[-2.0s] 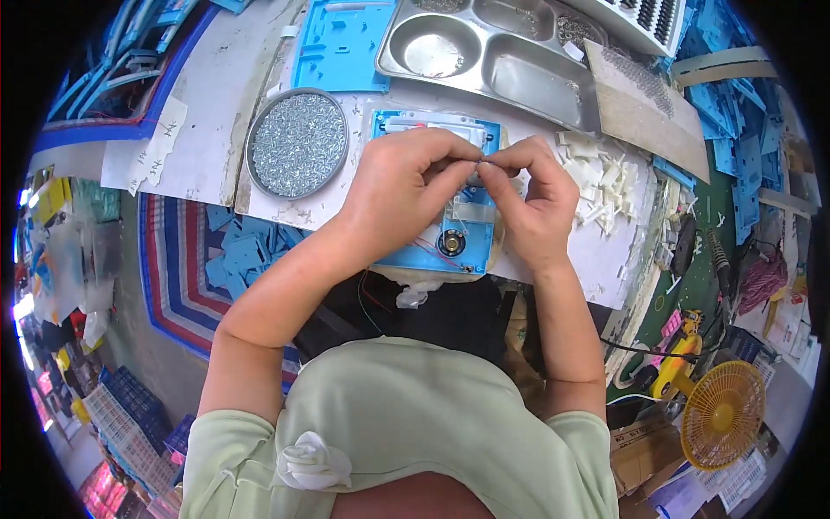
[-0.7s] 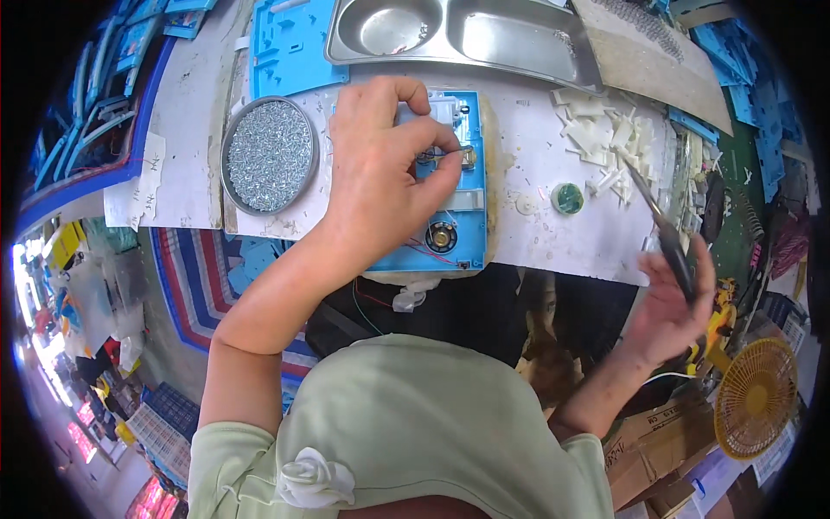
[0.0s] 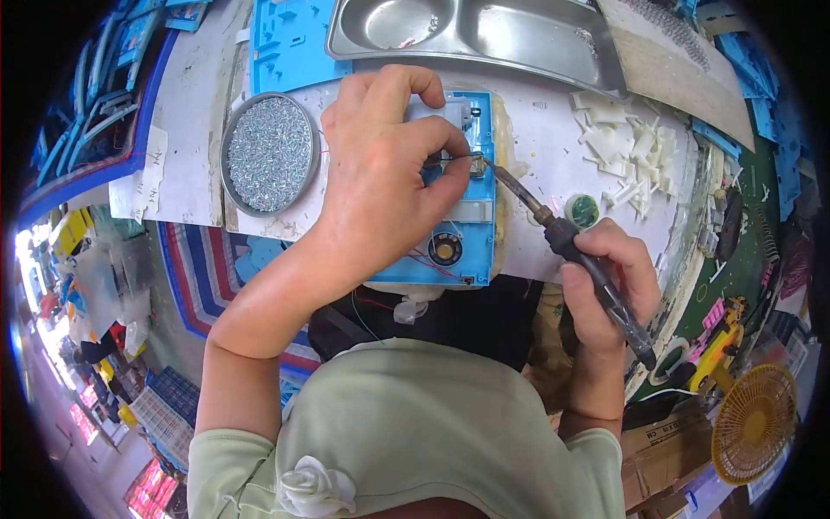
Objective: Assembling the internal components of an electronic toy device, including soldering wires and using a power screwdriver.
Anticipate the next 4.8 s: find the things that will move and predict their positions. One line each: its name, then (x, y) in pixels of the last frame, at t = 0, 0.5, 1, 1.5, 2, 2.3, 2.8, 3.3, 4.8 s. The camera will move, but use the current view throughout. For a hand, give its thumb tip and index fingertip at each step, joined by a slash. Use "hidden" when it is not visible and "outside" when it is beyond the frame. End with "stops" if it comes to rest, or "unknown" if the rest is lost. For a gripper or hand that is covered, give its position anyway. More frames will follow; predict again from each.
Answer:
black soldering iron: (575, 253) (557, 258) (566, 269) (583, 268) (569, 278) (562, 279) (560, 280) (561, 289) (604, 297)
left hand: (442, 166)/(449, 151) (448, 164)/(452, 151) (451, 162)/(452, 151) (446, 165)/(448, 149) (446, 182)/(452, 170) (446, 182)/(452, 170) (446, 181)/(455, 172) stops
right hand: (560, 265)/(582, 235) (543, 264)/(556, 244) (550, 276)/(566, 257) (559, 272)/(578, 251) (546, 280)/(564, 260) (541, 281)/(560, 263) (547, 282)/(566, 260) (543, 282)/(565, 261) (570, 280)/(609, 263)

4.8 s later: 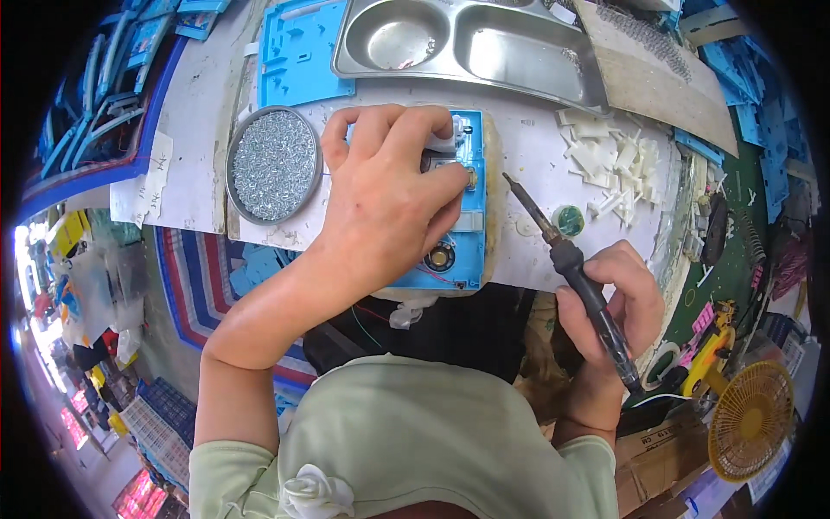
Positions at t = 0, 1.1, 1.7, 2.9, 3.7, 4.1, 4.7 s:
black soldering iron: (576, 272) (586, 261) (534, 225) (460, 118) (474, 113) (483, 135) (516, 241)
thin red wire: hidden (384, 157) (409, 158) (425, 142) (426, 148) (429, 151) (423, 149)
left hand: (441, 197)/(453, 187) (361, 196)/(359, 175) (389, 197)/(414, 176) (416, 153)/(413, 142) (406, 164)/(407, 155) (408, 167)/(406, 169) (406, 163)/(401, 159)
right hand: (557, 284)/(592, 265) (566, 276)/(602, 253) (508, 239)/(536, 201) (440, 144)/(439, 74) (435, 148)/(455, 74) (450, 156)/(468, 95) (495, 245)/(516, 219)

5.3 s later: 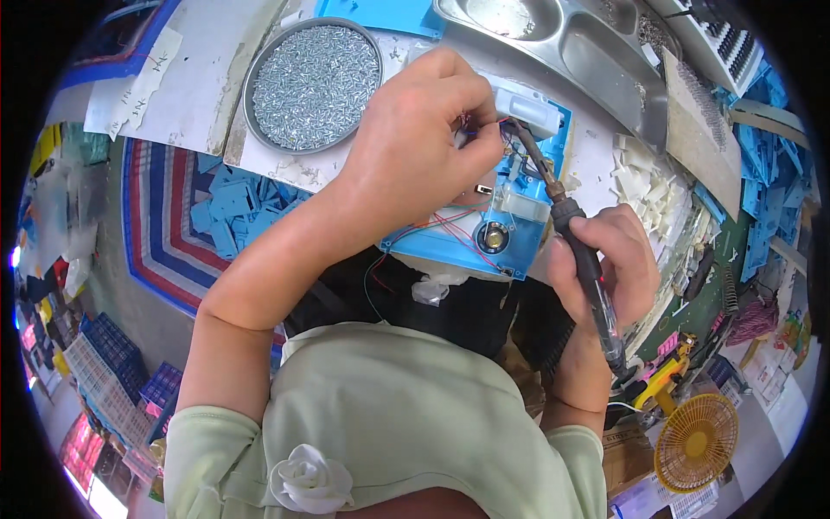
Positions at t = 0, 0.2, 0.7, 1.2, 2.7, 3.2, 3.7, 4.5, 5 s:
black soldering iron: (576, 234) (578, 235) (588, 238) (580, 231) (608, 248) (632, 261) (616, 249) (557, 189) (592, 303)
thin red wire: (501, 123) (500, 122) (499, 123) (496, 124) (492, 124) (483, 124) stops
left hand: (483, 128)/(480, 123) (485, 128)/(479, 122) (486, 130)/(479, 123) (486, 128)/(478, 123) (487, 128)/(476, 122) (476, 214)/(504, 207) (482, 217)/(508, 207) (502, 191)/(505, 184) (478, 213)/(492, 209)
right hand: (548, 233)/(580, 218) (549, 236)/(580, 221) (561, 243)/(594, 224) (554, 232)/(583, 210) (583, 252)/(623, 234) (614, 265)/(650, 247) (593, 253)/(629, 232) (526, 204)/(564, 165) (577, 307)/(591, 285)

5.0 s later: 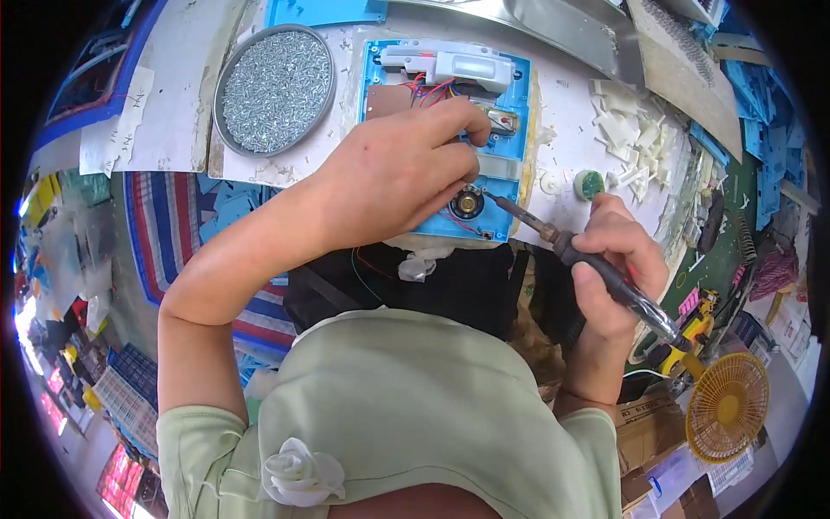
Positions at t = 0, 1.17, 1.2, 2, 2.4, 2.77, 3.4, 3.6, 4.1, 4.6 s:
black soldering iron: (586, 259) (588, 255) (588, 255) (576, 254) (590, 261) (597, 264) (740, 335) (749, 300) (748, 249) (748, 249)
left hand: (451, 182)/(462, 174) (451, 185)/(460, 175) (451, 185)/(459, 176) (448, 192)/(457, 182) (446, 193)/(458, 181) (414, 193)/(452, 179) (404, 182)/(440, 171) (405, 181)/(440, 169) (430, 167)/(453, 150) (460, 140)/(474, 125)
right hand: (571, 266)/(582, 240) (577, 264)/(588, 233) (577, 264)/(588, 233) (558, 262)/(567, 231) (576, 270)/(589, 238) (583, 274)/(596, 242) (743, 335)/(746, 331) (750, 281)/(750, 279) (512, 133)/(535, 134) (510, 123)/(532, 127)

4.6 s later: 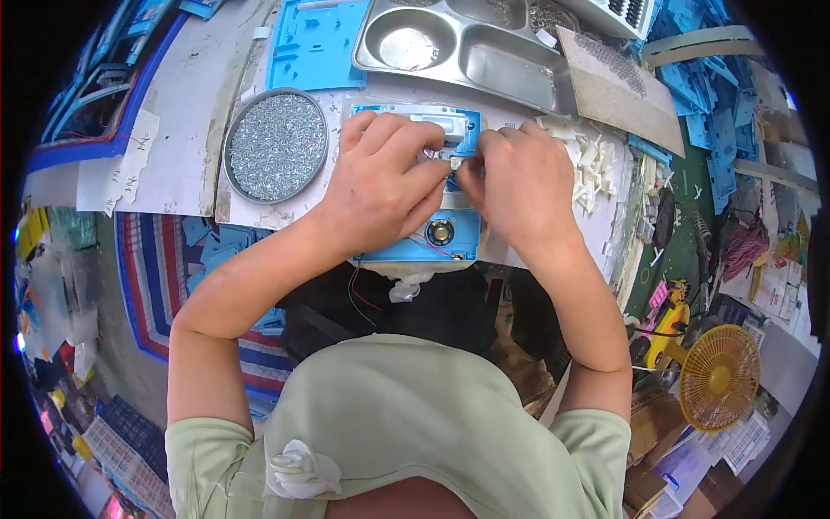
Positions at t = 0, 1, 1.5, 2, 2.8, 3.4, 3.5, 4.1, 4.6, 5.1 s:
blue plastic back cover: hidden hidden hidden hidden hidden (740, 116) (757, 136) (398, 144) (432, 177) (417, 182)
left hand: (431, 183)/(441, 170) (428, 181)/(439, 169) (435, 185)/(457, 167) (442, 183)/(448, 163) (435, 167)/(452, 157) (442, 148)/(475, 130) (451, 143)/(485, 119) (381, 159)/(389, 119) (400, 167)/(384, 96) (366, 191)/(350, 141)
right hand: (469, 165)/(488, 166) (466, 163)/(488, 167) (479, 160)/(496, 163) (483, 161)/(491, 170) (682, 82)/(686, 77) (761, 144)/(761, 129) (771, 183)/(771, 172) (551, 164)/(531, 115) (473, 211)/(492, 167) (462, 218)/(462, 172)

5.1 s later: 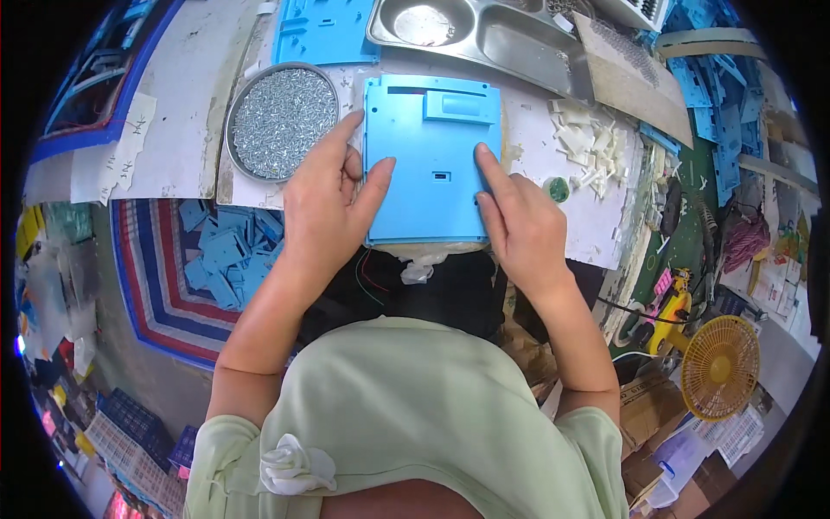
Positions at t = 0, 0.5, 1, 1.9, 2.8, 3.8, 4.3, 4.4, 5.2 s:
left hand: (378, 168)/(361, 117) (386, 221)/(363, 135) (284, 137)/(276, 134) (368, 107)/(351, 106) (280, 132)/(273, 127) (412, 202)/(421, 189) (395, 202)/(406, 188) (390, 204)/(399, 192) (410, 218)/(412, 210)
right hand: (476, 198)/(479, 151) (485, 207)/(469, 144) (502, 207)/(484, 155) (498, 83)/(497, 78) (304, 106)/(300, 98) (487, 170)/(486, 153) (491, 192)/(488, 171) (482, 212)/(477, 192) unknown

